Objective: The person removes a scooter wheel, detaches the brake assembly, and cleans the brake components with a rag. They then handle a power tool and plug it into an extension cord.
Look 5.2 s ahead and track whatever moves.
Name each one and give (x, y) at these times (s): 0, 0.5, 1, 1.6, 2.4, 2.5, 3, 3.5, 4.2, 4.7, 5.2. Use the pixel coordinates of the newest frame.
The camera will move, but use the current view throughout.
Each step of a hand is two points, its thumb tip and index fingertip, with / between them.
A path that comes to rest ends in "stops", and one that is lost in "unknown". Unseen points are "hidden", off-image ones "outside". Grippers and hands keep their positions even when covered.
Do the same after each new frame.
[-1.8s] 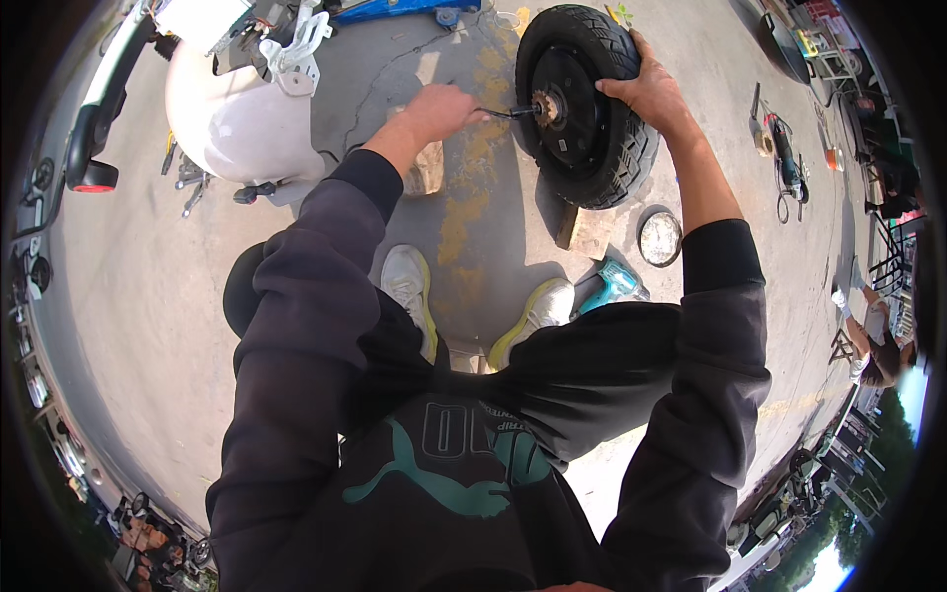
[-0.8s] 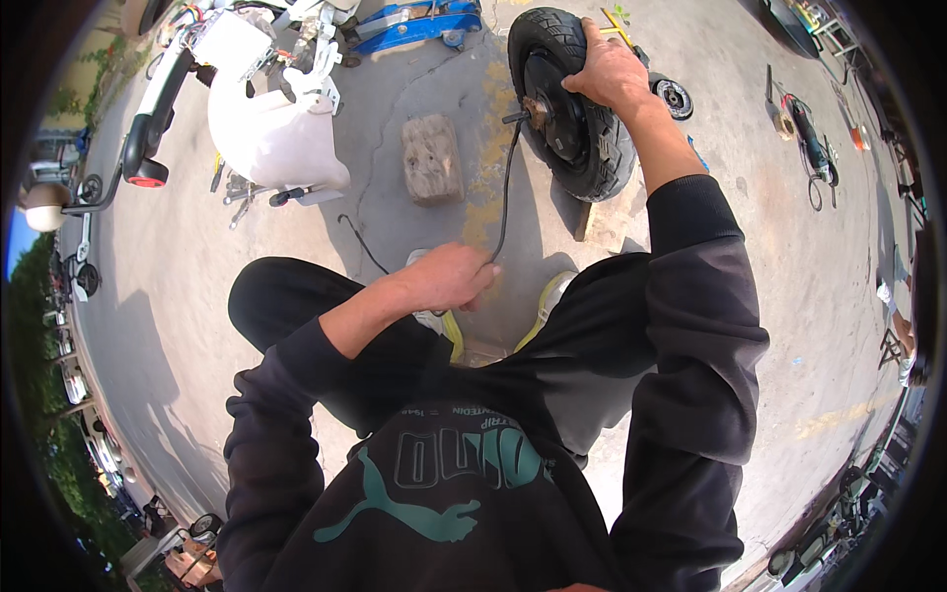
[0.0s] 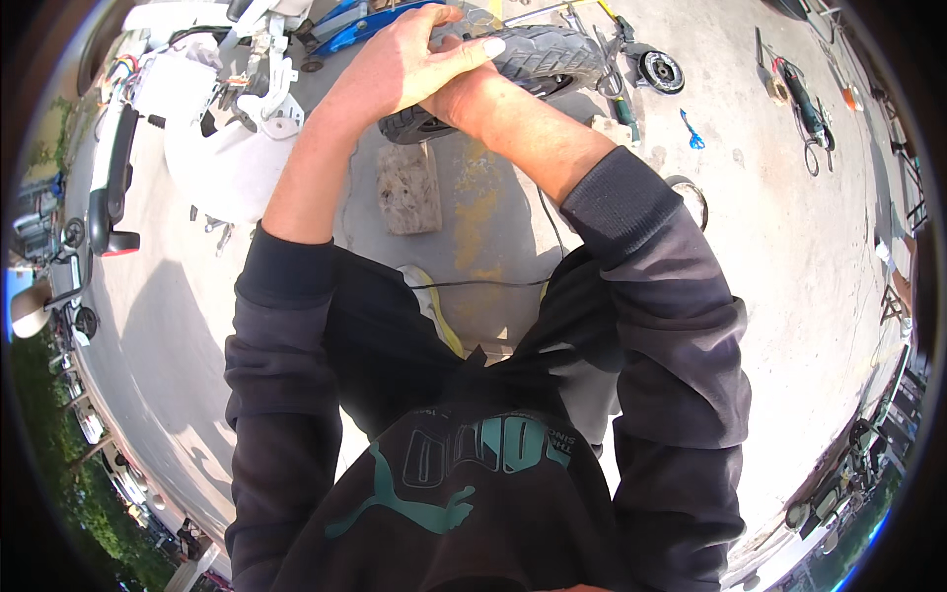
black scooter wheel with hub motor and cable: (500, 74) (517, 62) (480, 95) (474, 187) (423, 178) (422, 176) (426, 165) (427, 167) (439, 167) stops
left hand: (491, 52)/(449, 10) (538, 39)/(510, 11) (501, 108)/(463, 108) (503, 111)/(469, 129) (415, 132)/(361, 103) (412, 133)/(362, 105) (414, 110)/(369, 82) (427, 116)/(379, 88) (450, 117)/(394, 87) (448, 130)/(390, 91) (455, 109)/(401, 81)
right hand: (454, 94)/(413, 69) (449, 150)/(449, 104) (508, 75)/(501, 101) (501, 86)/(491, 113) (528, 242)/(523, 262) (544, 252)/(542, 273) (581, 228)/(582, 232) (658, 77)/(697, 58) (539, 168)/(530, 177) (516, 150)/(512, 158) (520, 157)/(512, 163)

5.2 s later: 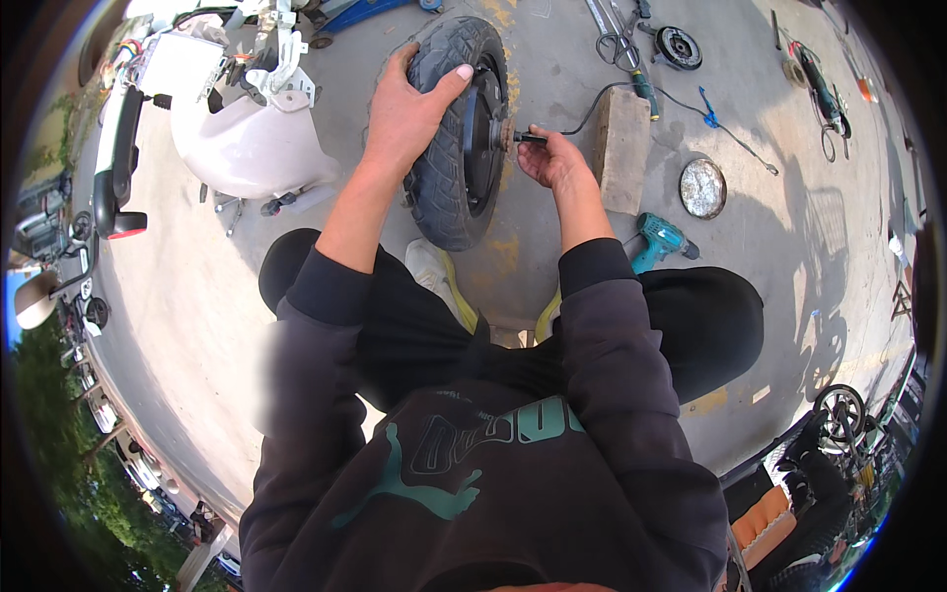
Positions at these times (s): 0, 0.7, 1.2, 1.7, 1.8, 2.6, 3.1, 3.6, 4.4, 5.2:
black scooter wheel with hub motor and cable: (457, 133) (522, 151) (509, 177) (493, 161) (487, 158) (504, 135) (473, 131) (469, 116) (484, 118) (468, 117)
round drum brake assembly: (678, 47) (678, 47) (678, 47) (678, 47) (678, 47) (678, 47) (678, 47) (678, 45) (634, 146) (627, 154)
left hand: (468, 74)/(409, 49) (561, 225)/(518, 158) (558, 153)/(527, 127) (445, 150)/(457, 130) (429, 138)/(443, 117) (453, 113)/(460, 93) (438, 132)/(378, 107) (451, 107)/(380, 83) (461, 76)/(401, 60) (463, 75)/(401, 59)
right hand: (532, 126)/(525, 133) (566, 152)/(573, 140) (562, 106)/(572, 108) (408, 173)/(436, 99) (385, 187)/(414, 118) (452, 58)/(474, 37) (654, 58)/(658, 76) (682, 45)/(683, 56) (608, 191)/(617, 159) (608, 190)/(628, 128)

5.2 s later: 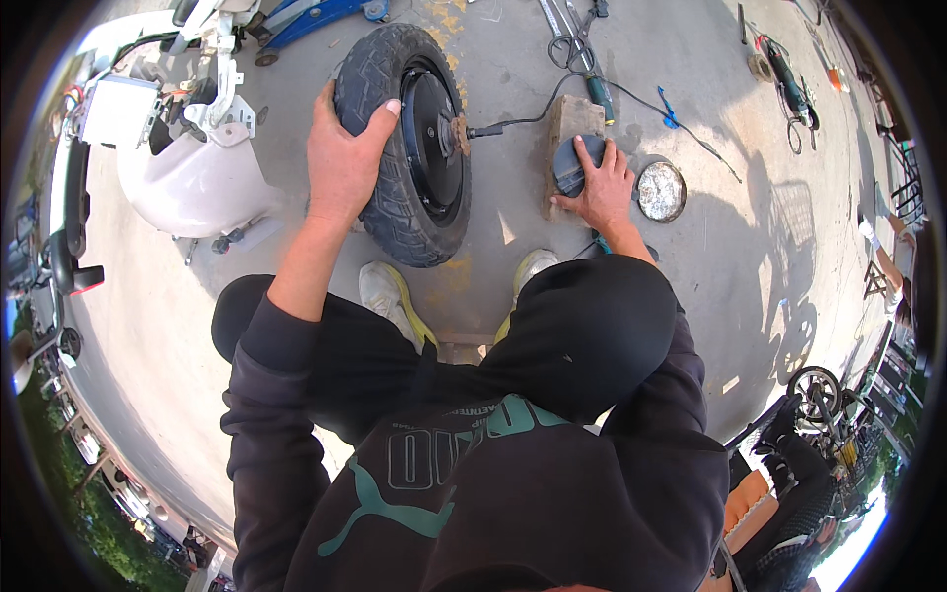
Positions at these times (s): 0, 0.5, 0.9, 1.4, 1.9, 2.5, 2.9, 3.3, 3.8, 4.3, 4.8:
black scooter wheel with hub motor and cable: (404, 145) (415, 162) (426, 179) (444, 167) (486, 157) (466, 159) (462, 160) (451, 159) (447, 158) (433, 159) (455, 154)
round drum brake assembly: (580, 164) (501, 129) (429, 137) (371, 123) (335, 137) (391, 153) (386, 155) (397, 159) (416, 142) (418, 136) (414, 154)
left hand: (396, 102)/(335, 84) (427, 99)/(408, 65) (345, 92)/(392, 66) (350, 97)/(391, 81) (339, 112)/(339, 111) (371, 116)/(385, 130) (370, 116)/(381, 128) (397, 122)/(401, 123) (417, 140)/(417, 119) (415, 115)/(404, 112) (439, 259)/(437, 244)
right hand: (562, 200)/(582, 136) (614, 88)/(548, 105) (524, 105)/(469, 91) (496, 111)/(491, 89) (504, 127)/(541, 78) (456, 138)/(482, 86) (446, 138)/(470, 85) (428, 143)/(447, 90) (463, 121)/(474, 81) (437, 130)/(447, 87) (504, 97)/(516, 56)

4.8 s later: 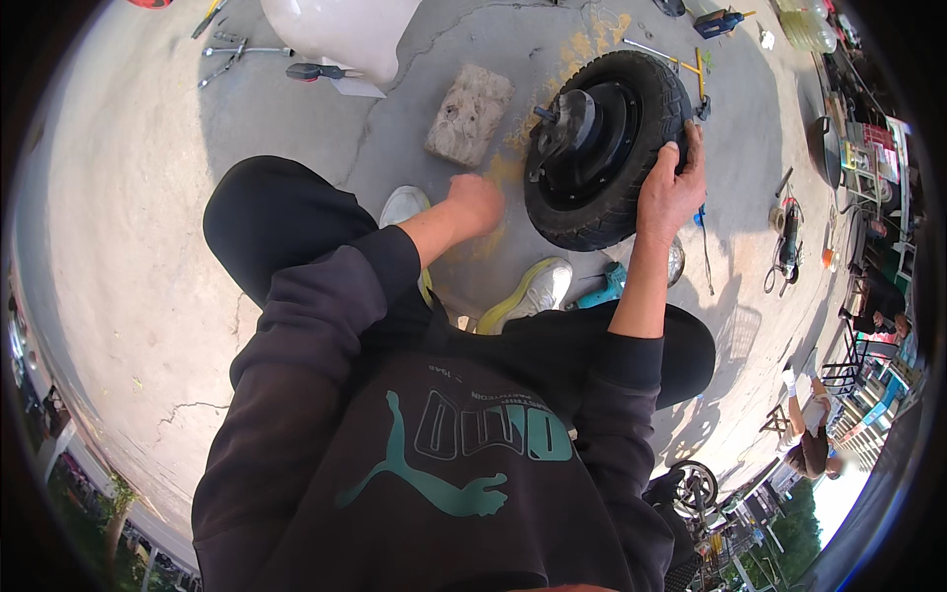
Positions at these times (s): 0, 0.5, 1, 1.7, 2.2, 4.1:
black scooter wheel with hub motor and cable: (605, 149) (606, 148) (614, 146) (632, 154) (625, 149) (708, 196)
round drum brake assembly: (565, 124) (569, 124) (582, 126) (592, 130) (567, 123) (727, 96)
left hand: (481, 216)/(482, 202) (537, 126)/(525, 126) (580, 125)/(539, 111) (548, 149)/(549, 73) (544, 136)/(525, 75) outside/(619, 3)
right hand: (672, 143)/(690, 124) (670, 143)/(688, 125) (623, 144)/(669, 119) (616, 132)/(658, 105) (634, 141)/(675, 115) (678, 120)/(626, 112)

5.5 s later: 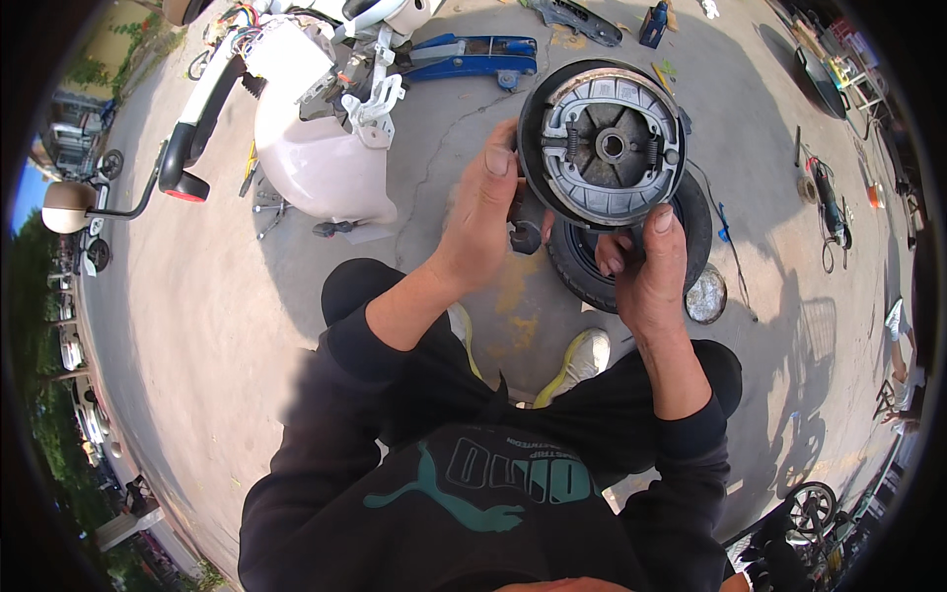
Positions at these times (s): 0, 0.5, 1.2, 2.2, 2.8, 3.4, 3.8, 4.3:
round drum brake assembly: (604, 145) (606, 162) (605, 164) (585, 154) (582, 178) (533, 189) (550, 236) (546, 256)
left hand: (478, 144)/(544, 124) (498, 167)/(565, 129) (535, 233)/(561, 129) (450, 160)/(518, 106) (506, 153)/(542, 109) (516, 189)/(512, 142) (523, 249)/(526, 221) (547, 253)/(554, 224)
right hand: (658, 203)/(617, 207) (633, 189)/(580, 207) (627, 188)/(576, 222) (559, 210)/(586, 171) (630, 217)/(628, 207) (573, 288)/(584, 243) (536, 268)/(564, 224) (714, 277)/(751, 269)

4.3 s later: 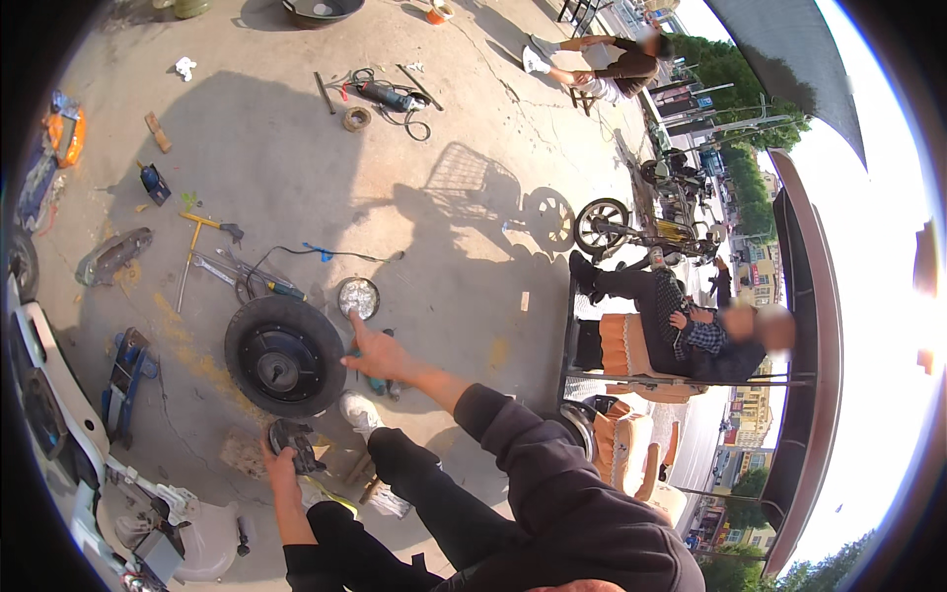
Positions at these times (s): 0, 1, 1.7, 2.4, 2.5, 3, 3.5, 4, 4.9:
round drum brake assembly: (291, 445) outside outside (149, 330) (143, 194) (123, 94) (173, 172) (118, 58) hidden
left hand: (291, 450)/(271, 424) outside outside (158, 346)/(145, 341) (150, 208)/(138, 201) (133, 81)/(111, 110) (181, 133)/(164, 216) (123, 37)/(105, 94) unknown
right hand: (345, 364)/(357, 311) (557, 568)/(560, 564) (533, 408)/(522, 407) (539, 215)/(528, 228) (552, 181)/(541, 197) (472, 22)/(471, 37) outside unknown

